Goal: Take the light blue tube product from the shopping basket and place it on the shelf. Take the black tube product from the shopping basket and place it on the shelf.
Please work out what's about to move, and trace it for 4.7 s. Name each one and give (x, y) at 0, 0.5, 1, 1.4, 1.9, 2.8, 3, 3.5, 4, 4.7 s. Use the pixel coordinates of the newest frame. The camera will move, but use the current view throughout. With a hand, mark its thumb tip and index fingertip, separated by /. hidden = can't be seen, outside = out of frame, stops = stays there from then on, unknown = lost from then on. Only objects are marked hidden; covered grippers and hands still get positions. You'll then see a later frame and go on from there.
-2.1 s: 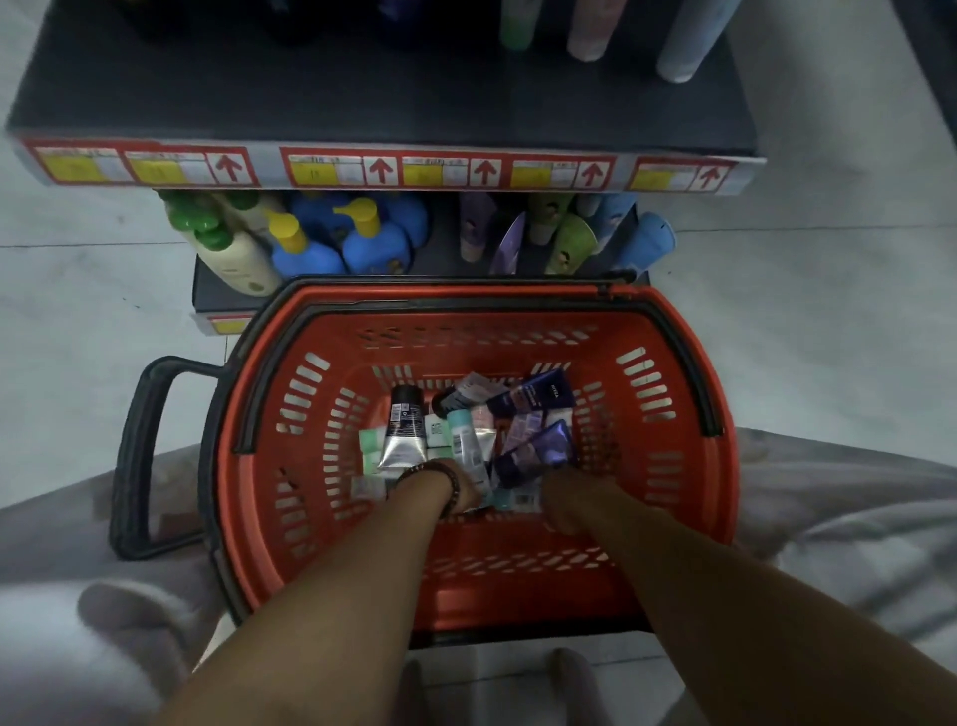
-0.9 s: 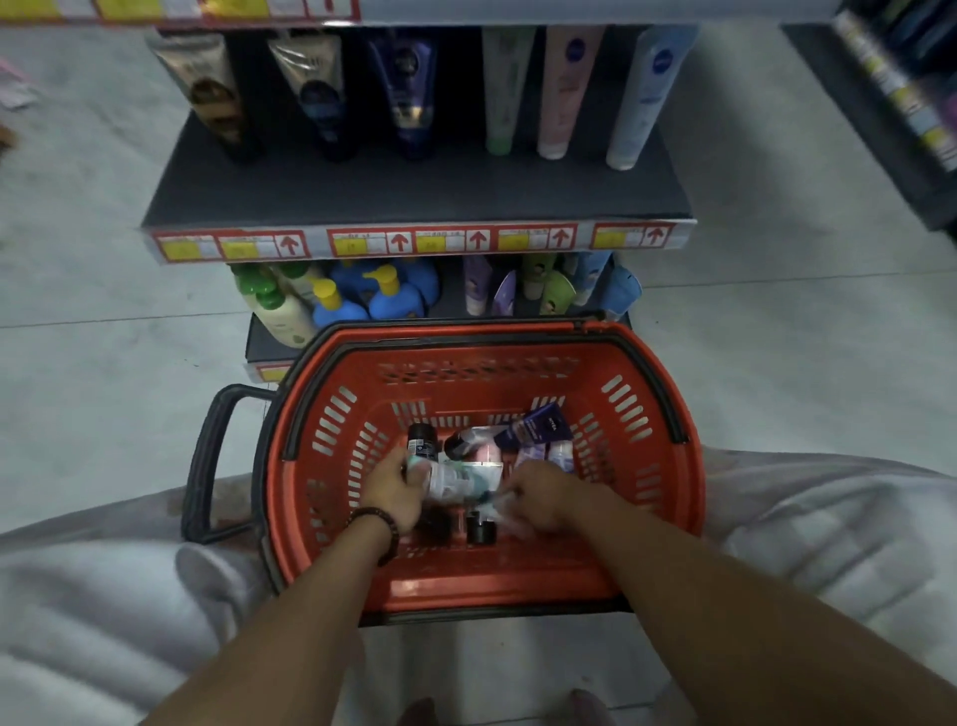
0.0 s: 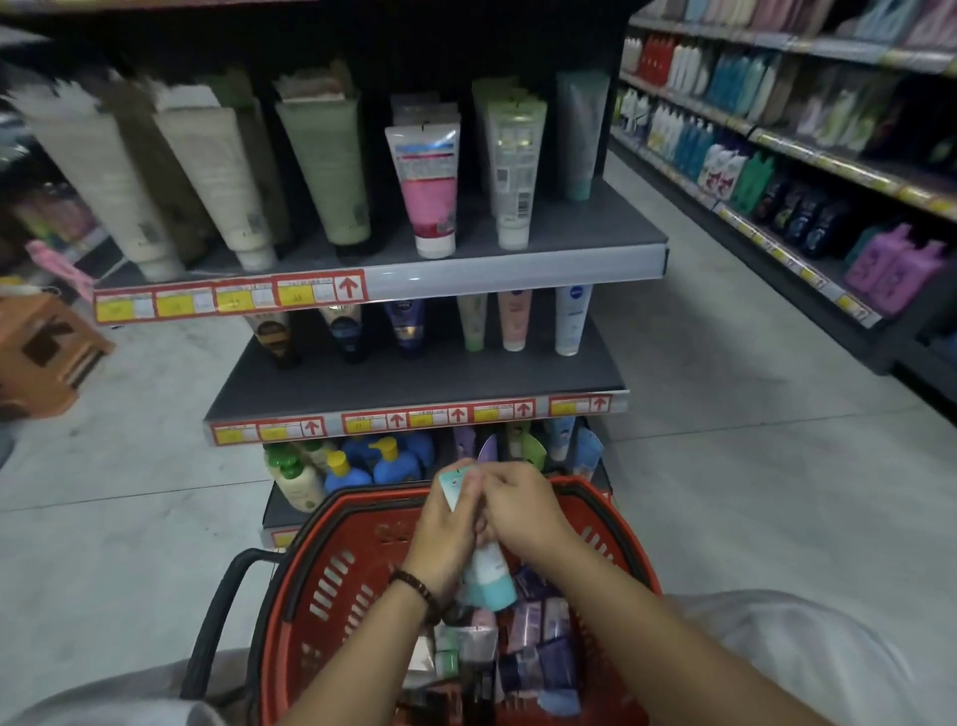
light blue tube with teal cap: (486, 557) (496, 440) (541, 330) (605, 211) (591, 159) (583, 144) stops
light blue tube with teal cap: (455, 491) (470, 391) (505, 292) (533, 294) (541, 276) (602, 179) (594, 190) (612, 201) stops
left hand: (469, 464)/(481, 464) (497, 365)/(501, 378) (520, 270)/(554, 274) (531, 228)/(543, 220) (542, 206)/(553, 202) (560, 235)/(571, 227) (553, 269)/(559, 268) (500, 392)/(490, 400) (408, 617)/(391, 626) (412, 658)/(390, 650)
right hand: (482, 474)/(457, 483) (485, 415)/(487, 405) (539, 300)/(532, 277) (604, 199)/(608, 174) (593, 151)/(595, 129) (606, 158)/(612, 131) (598, 175)/(605, 154) (568, 287)/(578, 296) (477, 604)/(491, 604) (485, 616)/(476, 576)

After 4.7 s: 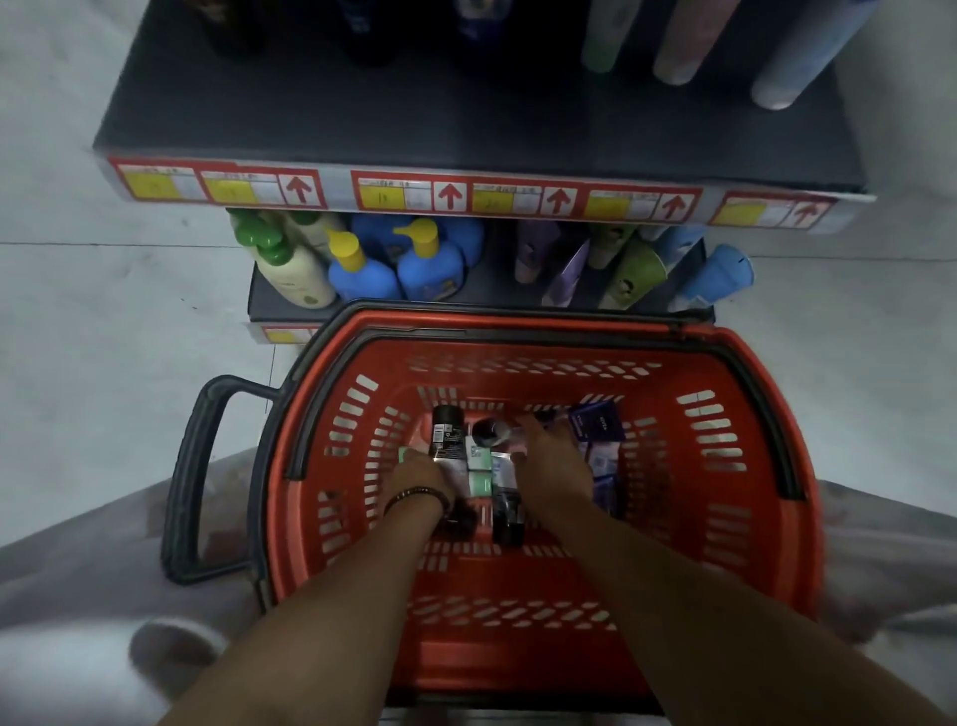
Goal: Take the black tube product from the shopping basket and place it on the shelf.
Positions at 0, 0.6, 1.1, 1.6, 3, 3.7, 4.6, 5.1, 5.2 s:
black and silver tube: (447, 440) (449, 447) (436, 442) (430, 435) (265, 150) (213, 42) (207, 25) (197, 27) (197, 27)
black and silver tube: (495, 433) (481, 453) (471, 454) (458, 462) (397, 162) (359, 28) (363, 28) (354, 37) (354, 37)
left hand: (438, 480)/(412, 467) (431, 463)/(431, 465) (431, 459)/(422, 455) (404, 434)/(412, 444) (267, 160)/(218, 131) (201, 63)/outside (228, 77)/(167, 56) (294, 164)/(259, 126) (360, 242)/(338, 237)
right hand: (527, 455)/(520, 411) (471, 493)/(503, 458) (500, 471)/(479, 431) (470, 469)/(484, 452) (372, 206)/(391, 150) (339, 62)/outside (371, 68)/(381, 2) (451, 227)/(451, 229) (488, 330)/(487, 343)

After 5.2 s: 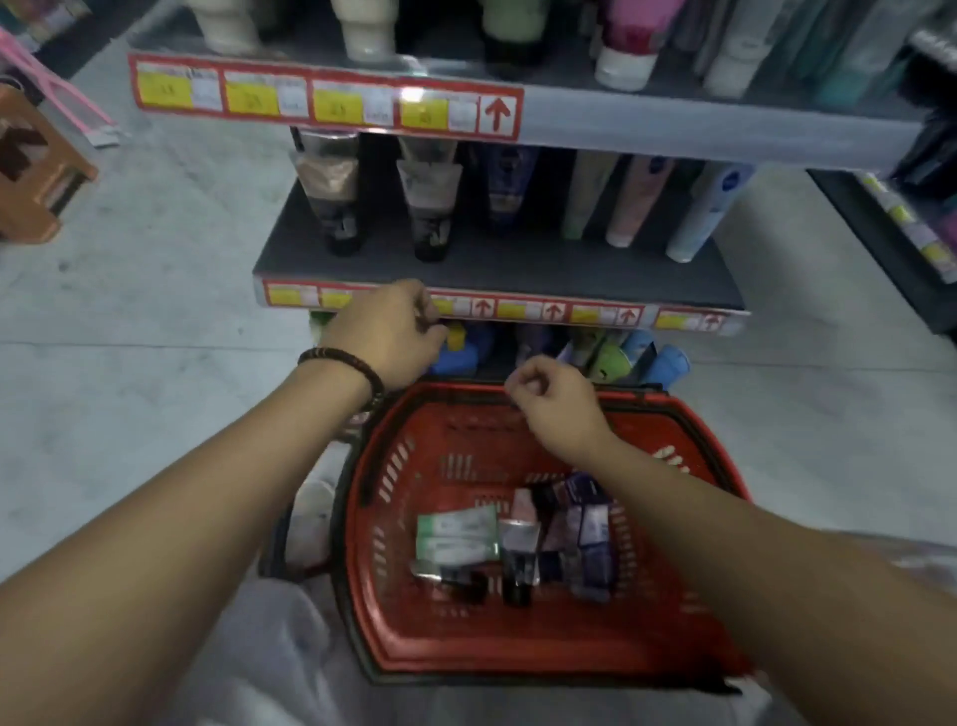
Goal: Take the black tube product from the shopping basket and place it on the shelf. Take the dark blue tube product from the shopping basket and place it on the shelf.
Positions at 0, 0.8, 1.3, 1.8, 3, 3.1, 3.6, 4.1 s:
black and silver tube: (452, 579) (452, 579) (468, 583) (470, 570) (451, 414) (432, 382) (340, 238) (329, 227)
black and silver tube: (519, 561) (519, 561) (521, 548) (518, 549) (507, 420) (504, 389) (454, 249) (436, 222)
left hand: (441, 326)/(427, 323) (440, 581)/(458, 556) (459, 591)/(450, 556) (456, 552)/(452, 548) (464, 421)/(446, 397) (437, 390)/(424, 364) (340, 245)/(318, 215) (326, 234)/(307, 204)
right hand: (514, 388)/(515, 395) (564, 570)/(570, 562) (499, 565)/(516, 556) (504, 550)/(517, 551) (511, 431)/(508, 403) (508, 397)/(506, 367) (460, 262)/(466, 237) (441, 228)/(457, 199)

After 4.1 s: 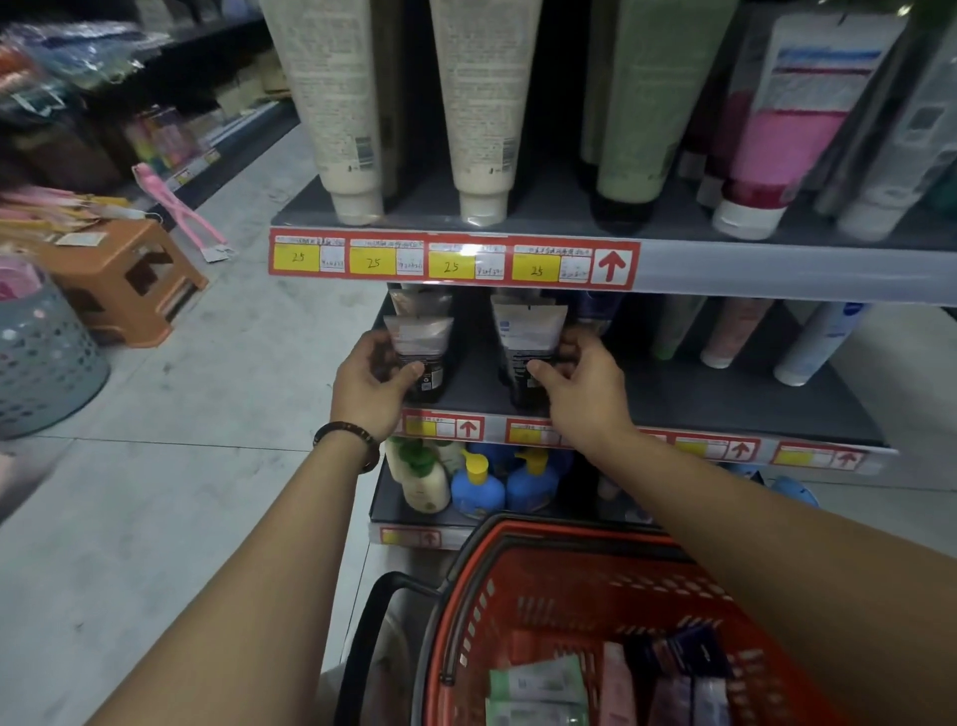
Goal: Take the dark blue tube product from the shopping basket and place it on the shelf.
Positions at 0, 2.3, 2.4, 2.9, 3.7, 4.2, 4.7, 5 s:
dark blue tube: (677, 654) (677, 654) (677, 654) (670, 648) (657, 676) (659, 642) (713, 539) (680, 455)
dark blue tube: outside outside outside outside outside outside (647, 589) (597, 509)
left hand: (417, 364)/(402, 335) outside outside outside outside/(668, 721) outside/(682, 701) (643, 602)/(635, 563) (588, 520)/(591, 473)
right hand: (534, 358)/(550, 330) outside outside (710, 657)/(720, 661) (672, 663)/(682, 675) (678, 665)/(663, 641) (722, 518)/(713, 500) (685, 434)/(683, 423)

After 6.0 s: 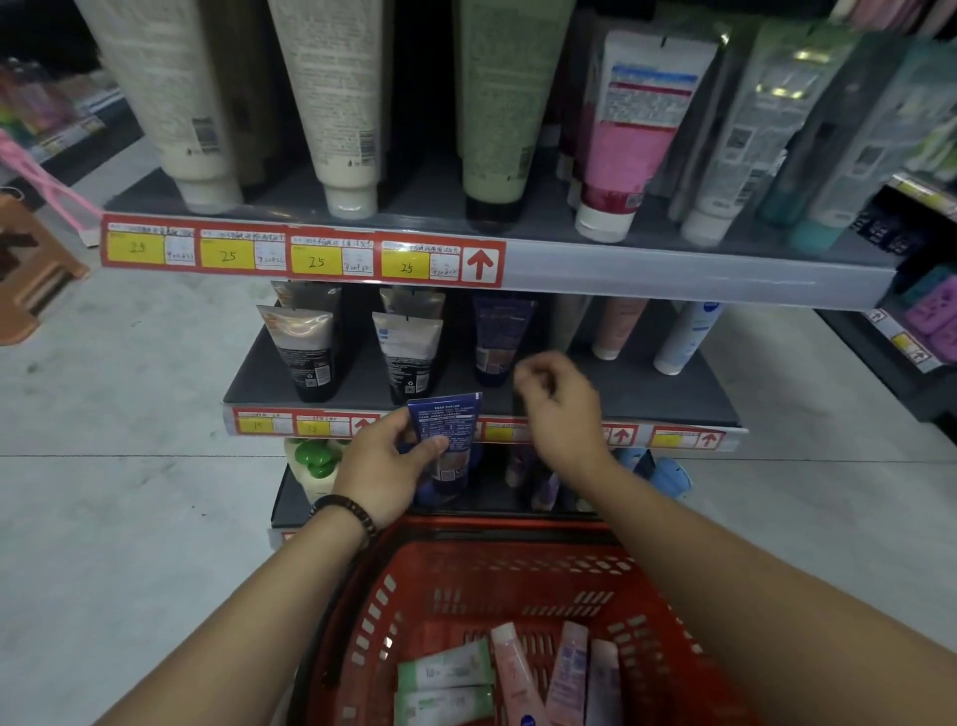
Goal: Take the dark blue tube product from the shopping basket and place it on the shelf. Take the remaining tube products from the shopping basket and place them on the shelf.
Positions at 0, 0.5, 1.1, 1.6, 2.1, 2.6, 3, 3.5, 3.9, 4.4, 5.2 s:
dark blue tube: (446, 440) (494, 386) (498, 361) stops
white and green tube: (444, 707) (444, 707) (444, 707) (444, 707) (444, 707) (444, 707) outside outside (500, 705) (557, 695) (608, 396)
white and green tube: (444, 668) (444, 668) (444, 668) (444, 668) (444, 668) (463, 658) (459, 666) (438, 641) (454, 650) (500, 634) (506, 467)
left hand: (446, 432)/(446, 412) (447, 423)/(447, 411) (457, 441)/(447, 441) (468, 495)/(457, 500) (477, 670)/(464, 662) (449, 693)/(437, 638) (437, 700)/(424, 651) (444, 654)/(415, 639) (457, 659)/(449, 661) (511, 657)/(501, 630) (508, 458)/(507, 444)
right hand: (521, 370)/(518, 367) (512, 386)/(508, 376) (514, 360)/(511, 351) (531, 427)/(549, 418) (535, 702)/(543, 707) outside/(485, 685) (485, 711)/(483, 690) outside/(470, 717) (516, 722)/(518, 703) (526, 688)/(542, 653) (598, 379)/(599, 378)

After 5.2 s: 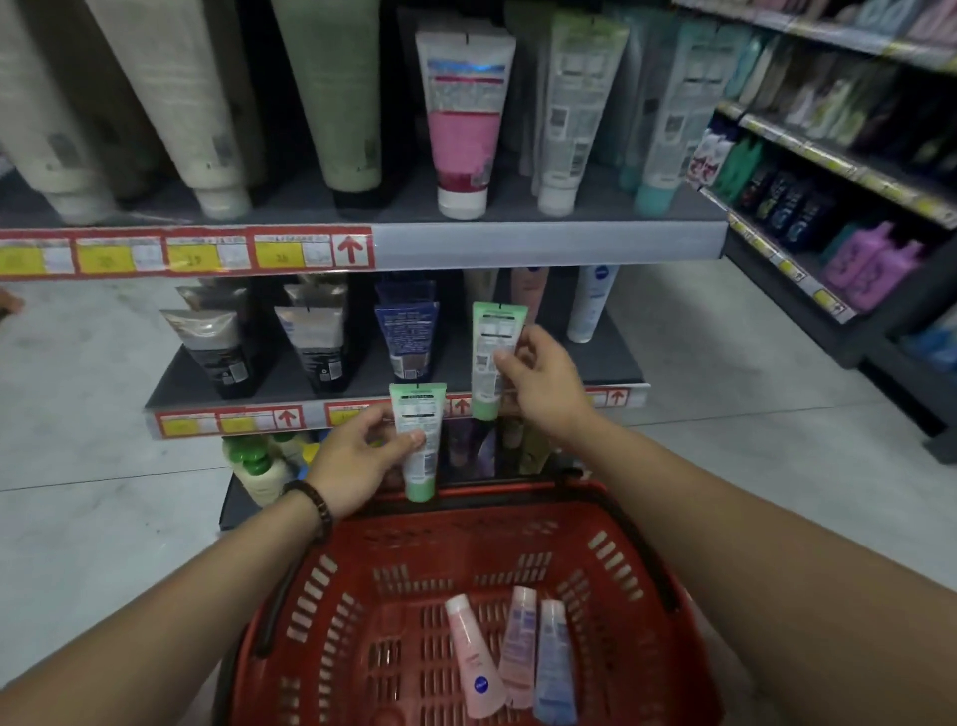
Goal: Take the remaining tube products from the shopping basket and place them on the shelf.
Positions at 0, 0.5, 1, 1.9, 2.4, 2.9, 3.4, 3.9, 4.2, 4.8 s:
white and green tube: (492, 359) (485, 313) (492, 286) stops
white and green tube: (419, 439) (441, 404) (464, 380) (491, 332) (490, 343) stops
pink Nivea tube: (474, 656) (474, 656) (474, 656) (474, 656) (474, 656) (474, 656) (479, 675) (464, 662) (444, 646) (485, 528)
pink Nivea tube: (519, 645) (519, 645) (519, 645) (519, 645) (519, 645) (519, 645) (525, 633) (520, 629) (481, 622) (536, 532)
left hand: (420, 430)/(419, 418) (442, 400)/(443, 386) (466, 375)/(466, 363) (472, 378)/(474, 328) (478, 427)/(479, 404) (462, 654)/(463, 625) (473, 635)/(485, 620) (445, 674)/(444, 632) (452, 638)/(456, 638) (494, 546)/(493, 511)
right hand: (493, 348)/(496, 347) (487, 308)/(487, 294) (505, 345)/(501, 335) (495, 341)/(493, 330) (534, 403)/(537, 403) (511, 649)/(513, 621) (523, 647)/(518, 631) (498, 626)/(509, 633) (498, 630)/(481, 605) (542, 535)/(530, 501)

